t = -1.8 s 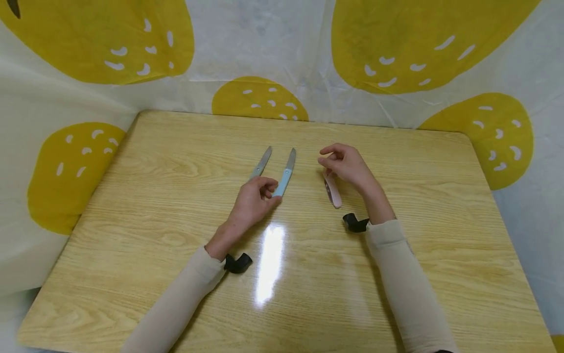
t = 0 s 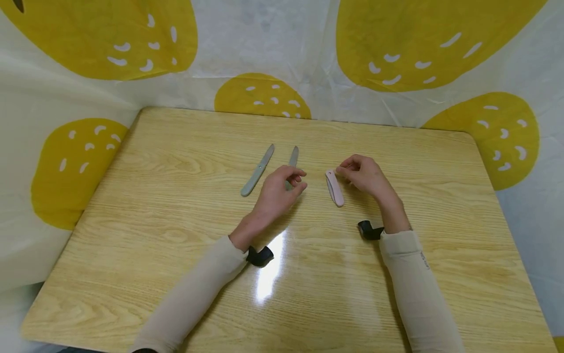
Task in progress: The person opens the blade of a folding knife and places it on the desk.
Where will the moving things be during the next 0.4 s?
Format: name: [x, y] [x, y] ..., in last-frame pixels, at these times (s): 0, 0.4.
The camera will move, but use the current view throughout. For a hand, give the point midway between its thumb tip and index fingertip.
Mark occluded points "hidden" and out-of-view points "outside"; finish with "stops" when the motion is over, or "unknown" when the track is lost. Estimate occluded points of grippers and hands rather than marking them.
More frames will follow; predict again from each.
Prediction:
left hand: [311, 181] [332, 184]

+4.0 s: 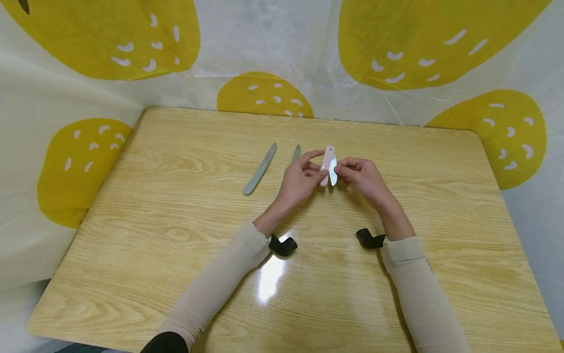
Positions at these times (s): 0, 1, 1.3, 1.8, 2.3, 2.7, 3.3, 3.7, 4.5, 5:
pink folding knife: [328, 166] [323, 160] [323, 160] [323, 161] [326, 166] [328, 170] [332, 176] [332, 174] [330, 177] [328, 179]
left hand: [332, 161] [327, 158] [326, 158] [326, 161] [330, 169] [331, 175] [334, 182] [335, 184] [331, 193] [330, 194]
right hand: [340, 170] [349, 165] [349, 165] [357, 156] [362, 148] [359, 144] [353, 145] stops

